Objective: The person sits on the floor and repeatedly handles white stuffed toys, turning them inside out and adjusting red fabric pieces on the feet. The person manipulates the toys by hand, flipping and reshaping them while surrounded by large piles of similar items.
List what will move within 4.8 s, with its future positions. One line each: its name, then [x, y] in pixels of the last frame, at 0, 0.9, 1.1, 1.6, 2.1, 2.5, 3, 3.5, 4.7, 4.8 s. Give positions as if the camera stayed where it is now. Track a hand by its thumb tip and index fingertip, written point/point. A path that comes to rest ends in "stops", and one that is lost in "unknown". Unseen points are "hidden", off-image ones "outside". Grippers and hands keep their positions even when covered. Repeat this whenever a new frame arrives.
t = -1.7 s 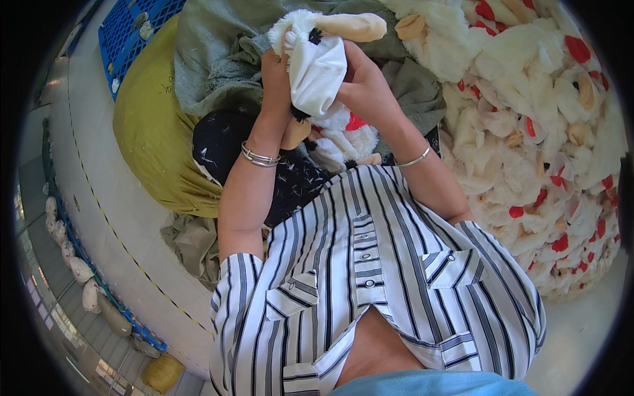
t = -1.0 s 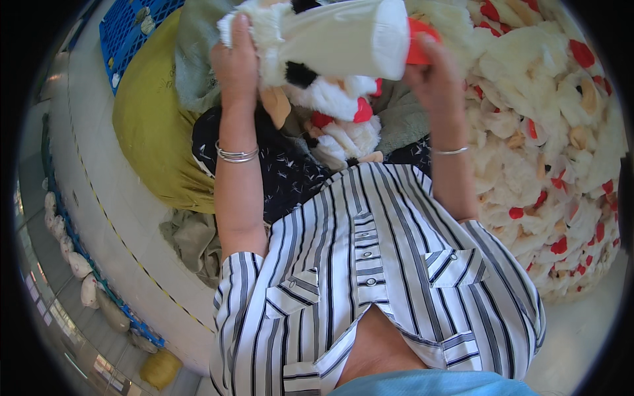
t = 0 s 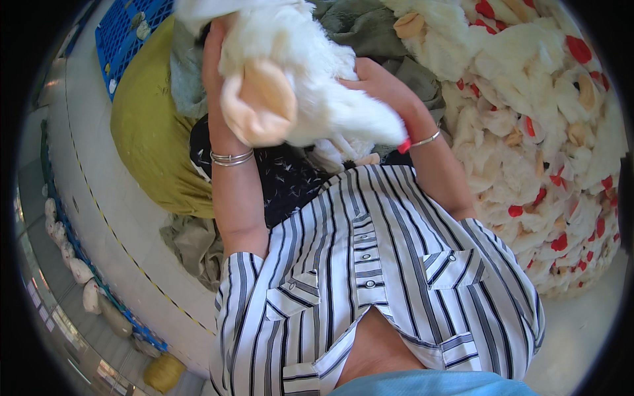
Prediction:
white plush lamb toy with red feet: [297, 79] [339, 57] [322, 62] [316, 53] [313, 56] [328, 50] [334, 56] [307, 65] [326, 83] [324, 82]
left hand: [226, 31]/[262, 15] [300, 63]/[300, 48] [203, 48]/[204, 39] [177, 57]/[175, 40] [179, 52]/[183, 36] [171, 54]/[173, 37] [196, 42]/[195, 36] [213, 45]/[212, 40] [321, 61]/[320, 59] [319, 59]/[318, 57]
right hand: [333, 76]/[338, 71] [354, 71]/[357, 64] [415, 51]/[403, 39] [421, 46]/[414, 18] [409, 44]/[405, 37] [460, 34]/[458, 20] [456, 33]/[446, 26] [376, 54]/[364, 43] [378, 42]/[373, 40] [379, 41]/[375, 40]

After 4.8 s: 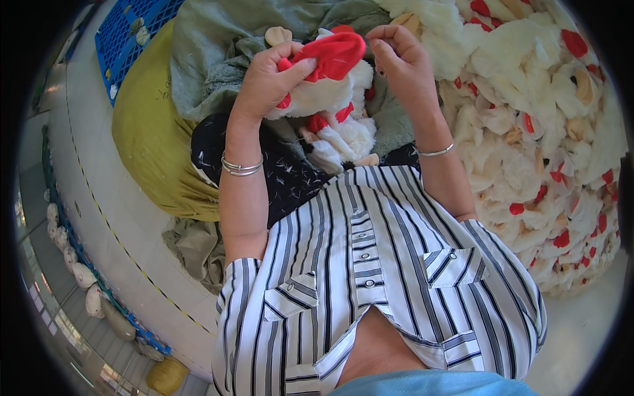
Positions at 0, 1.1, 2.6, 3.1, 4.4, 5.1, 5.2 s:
white plush lamb toy with red feet: [320, 84] [326, 83] [317, 79] [327, 83] [329, 75] [326, 78] [325, 78]
left hand: [314, 61]/[313, 60] [330, 70]/[332, 70] [293, 56]/[294, 54] [329, 81]/[326, 80] [322, 61]/[325, 54] [324, 58]/[328, 51] [327, 67]/[328, 55]
right hand: [373, 42]/[369, 41] [339, 72]/[340, 68] [353, 68]/[357, 57] [345, 90]/[342, 83] [353, 61]/[345, 57] [333, 70]/[330, 69] [338, 70]/[331, 66]

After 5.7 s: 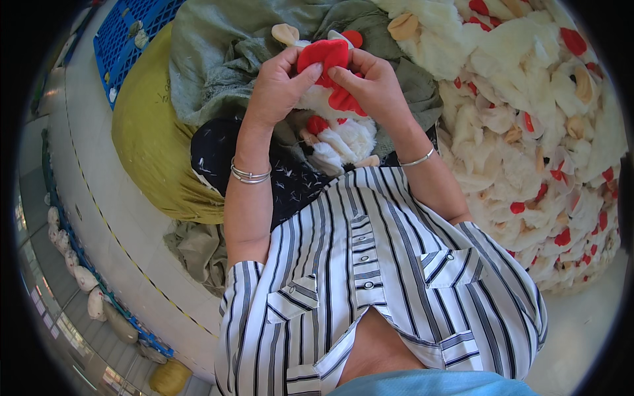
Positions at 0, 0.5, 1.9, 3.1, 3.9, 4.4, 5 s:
white plush lamb toy with red feet: [324, 81] [325, 84] [325, 84] [328, 87] [328, 87] [284, 80] [317, 91]
left hand: [320, 66]/[322, 57] [318, 74]/[322, 67] [317, 70]/[323, 60] [329, 76]/[332, 70] [311, 71]/[318, 68] [172, 54]/[190, 39] [316, 77]/[312, 58]
right hand: [334, 69]/[329, 65] [345, 72]/[333, 67] [337, 71]/[340, 67] [352, 57]/[350, 67] [365, 64]/[358, 67] [413, 64]/[412, 72] [298, 134]/[296, 103]

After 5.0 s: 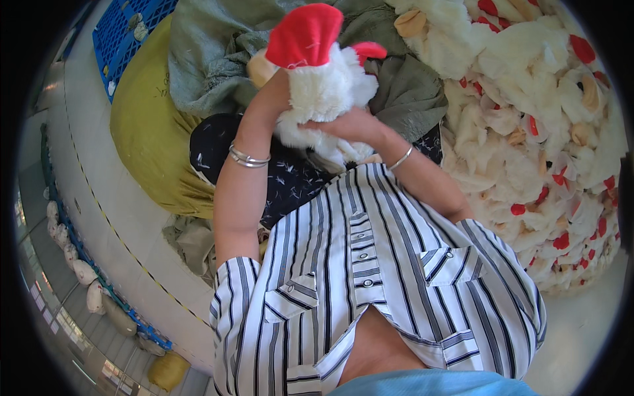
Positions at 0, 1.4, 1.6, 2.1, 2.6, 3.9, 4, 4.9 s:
white plush lamb toy with red feet: hidden [336, 92] [337, 98] [343, 61] [324, 63] [320, 70] [313, 69] [298, 72]
left hand: [321, 73]/[318, 53] [295, 39]/[303, 42] [290, 43]/[298, 44] [298, 84]/[304, 57] [281, 34]/[304, 20] [285, 39]/[286, 32] [255, 28]/[255, 20] [176, 45]/[185, 55]
right hand: [301, 130]/[300, 99] [338, 116]/[353, 105] [351, 93]/[343, 96] [411, 54]/[397, 50] [363, 43]/[336, 44] [358, 52]/[348, 46] [384, 41]/[370, 36] [432, 25]/[413, 28]

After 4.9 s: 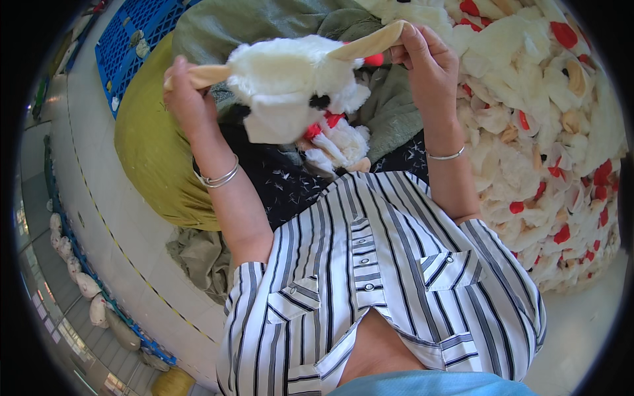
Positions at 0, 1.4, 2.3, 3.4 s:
white plush lamb toy with red feet: [289, 84] [307, 93] [319, 104] [293, 75]
left hand: [176, 62]/[185, 71] [296, 49]/[305, 48] [310, 77]/[313, 77] [258, 44]/[274, 43]
right hand: [411, 30]/[393, 35] [330, 28]/[331, 13] [345, 38]/[346, 21] [334, 61]/[328, 60]

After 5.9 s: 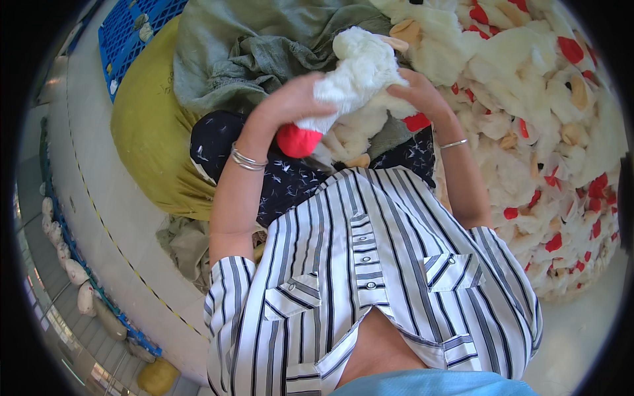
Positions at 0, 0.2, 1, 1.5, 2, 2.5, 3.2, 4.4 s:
white plush lamb toy with red feet: [342, 148] [342, 148] [342, 148] [343, 85] [343, 35] [308, 71] [316, 37] [391, 33]
left hand: [328, 109]/[327, 88] [281, 70]/[280, 65] [257, 8]/[265, 8] [267, 14]/[275, 15] [316, 37]/[314, 12] [296, 24]/[300, 17] [317, 49]/[311, 26] [336, 46]/[332, 6]
right hand: [389, 92]/[388, 84] [403, 97]/[400, 89] [378, 72]/[370, 61] [365, 64]/[359, 57] [373, 22]/[361, 12] [336, 70]/[327, 48] [355, 0]/outside [419, 14]/[408, 9]

